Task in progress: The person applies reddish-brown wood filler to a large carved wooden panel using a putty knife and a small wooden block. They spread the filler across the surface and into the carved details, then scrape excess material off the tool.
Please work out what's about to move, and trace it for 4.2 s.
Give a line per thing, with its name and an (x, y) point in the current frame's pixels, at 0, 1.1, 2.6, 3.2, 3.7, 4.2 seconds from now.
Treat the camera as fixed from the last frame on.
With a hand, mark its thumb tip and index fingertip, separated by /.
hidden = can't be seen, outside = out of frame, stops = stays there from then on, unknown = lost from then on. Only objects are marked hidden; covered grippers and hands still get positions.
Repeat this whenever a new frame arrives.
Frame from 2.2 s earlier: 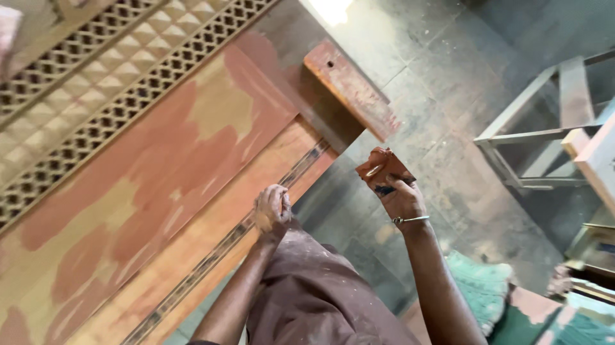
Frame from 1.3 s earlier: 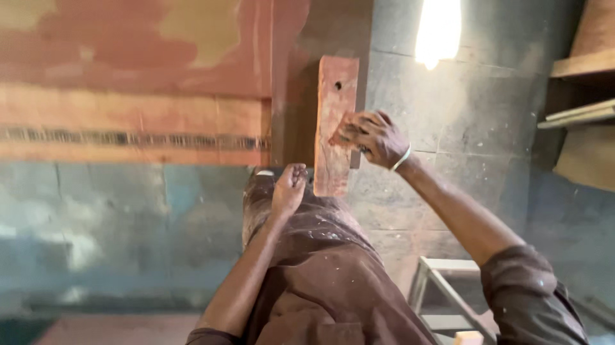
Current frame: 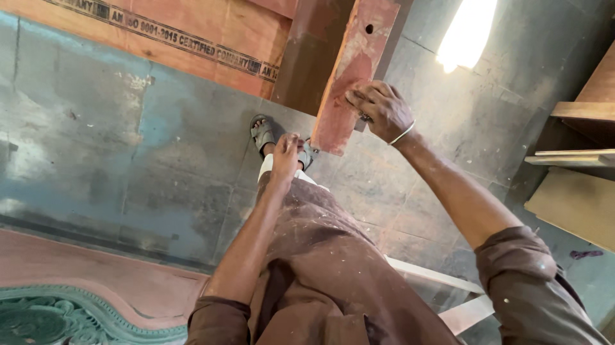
flat putty knife with reddish filler: (352, 101) (370, 57) (406, 57) (392, 103) (390, 120) outside
left hand: (295, 139)/(300, 138) (293, 138)/(300, 139) (389, 134)/(387, 132) (387, 143)/(384, 142) (384, 151)/(379, 149) (392, 134)/(390, 133)
right hand: (358, 116)/(345, 107) (380, 65)/(370, 57) (417, 52)/(405, 48) (399, 100)/(388, 96) (398, 113)/(384, 112) outside

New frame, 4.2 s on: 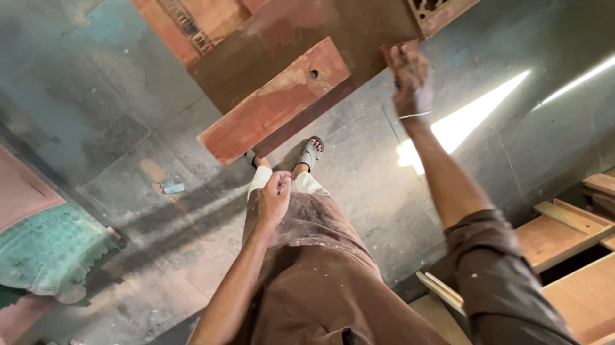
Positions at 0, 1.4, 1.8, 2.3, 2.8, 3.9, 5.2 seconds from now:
flat putty knife with reddish filler: (400, 52) (357, 88) (361, 68) (254, 27) (263, 38) (182, 36) (351, 1)
left hand: (288, 178)/(289, 176) (263, 119)/(271, 119) (232, 98)/(237, 96) outside outside outside outside
right hand: (397, 74)/(392, 51) (367, 95)/(357, 83) (370, 84)/(370, 61) (255, 53)/(256, 23) (245, 58)/(264, 49) (172, 45)/(193, 43) (339, 13)/(357, 10)

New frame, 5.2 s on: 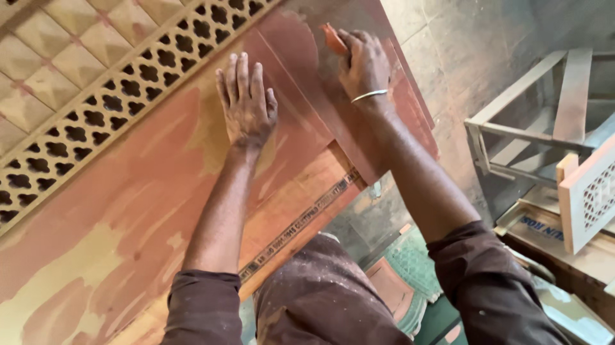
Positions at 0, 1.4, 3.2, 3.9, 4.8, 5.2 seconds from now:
flat putty knife with reddish filler: (335, 40) (169, 25) hidden outside (386, 166) (379, 209)
left hand: (268, 89)/(258, 64) (208, 117)/(178, 89) outside outside (382, 199)/(382, 191) (362, 227)/(365, 208)
right hand: (348, 53)/(346, 33) (184, 32)/(173, 10) unknown

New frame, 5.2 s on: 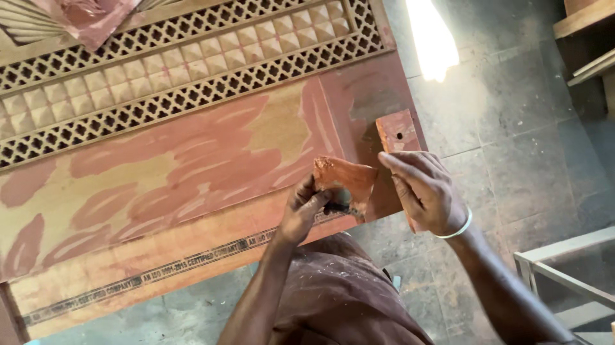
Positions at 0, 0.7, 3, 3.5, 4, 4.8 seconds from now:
flat putty knife with reddish filler: (344, 185) (277, 194) (320, 129) (304, 134) (282, 140) (283, 163)
left hand: (327, 194)/(334, 180) (258, 183)/(286, 170) (307, 122)/(321, 119) (290, 126)/(306, 122) (268, 134)/(283, 131) (272, 151)/(295, 151)
right hand: (398, 180)/(387, 156) (263, 164)/(235, 126) (384, 81)/(384, 70) (372, 86)/(370, 74) unknown

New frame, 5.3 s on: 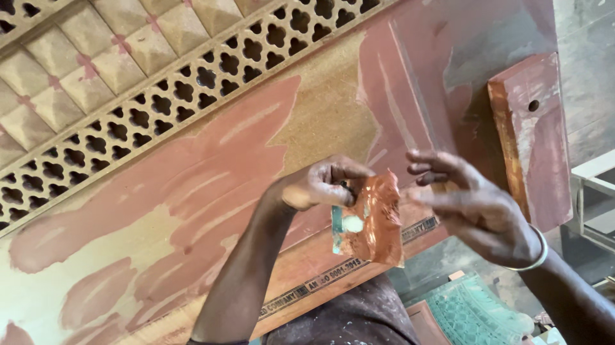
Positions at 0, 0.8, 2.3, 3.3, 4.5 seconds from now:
flat putty knife with reddish filler: (369, 219) (362, 210) (387, 156) (308, 166) (252, 210)
left hand: (346, 202)/(380, 192) (342, 193)/(375, 182) (360, 144)/(388, 126) (286, 166)/(296, 147) (226, 214)/(239, 189)
right hand: (432, 215)/(406, 196) (413, 194)/(390, 188) (582, 7)/outside (383, 177)/(355, 161) (350, 75)/(348, 53)

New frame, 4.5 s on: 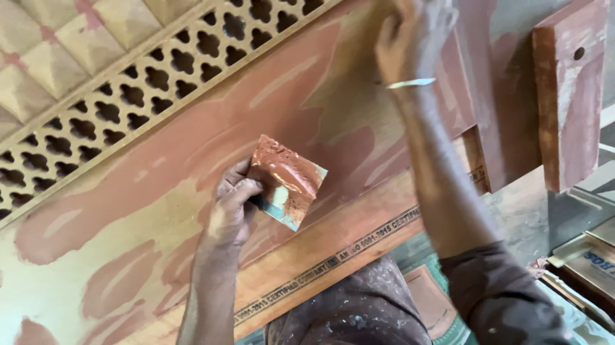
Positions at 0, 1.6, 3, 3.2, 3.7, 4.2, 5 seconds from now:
flat putty knife with reddish filler: (285, 182) (269, 262) (185, 242) (173, 249) (153, 262) (154, 298) outside
left hand: (258, 187)/(269, 159) (246, 252)/(271, 232) (151, 245)/(171, 220) (140, 255)/(160, 224) (119, 270)/(139, 240) (119, 294)/(131, 283) (203, 344)/(235, 316)
right hand: (389, 24)/outside (314, 257)/(274, 252) (327, 61)/(339, 58) (231, 137)/(225, 98) (260, 106)/(254, 85) (150, 305)/(77, 304) outside

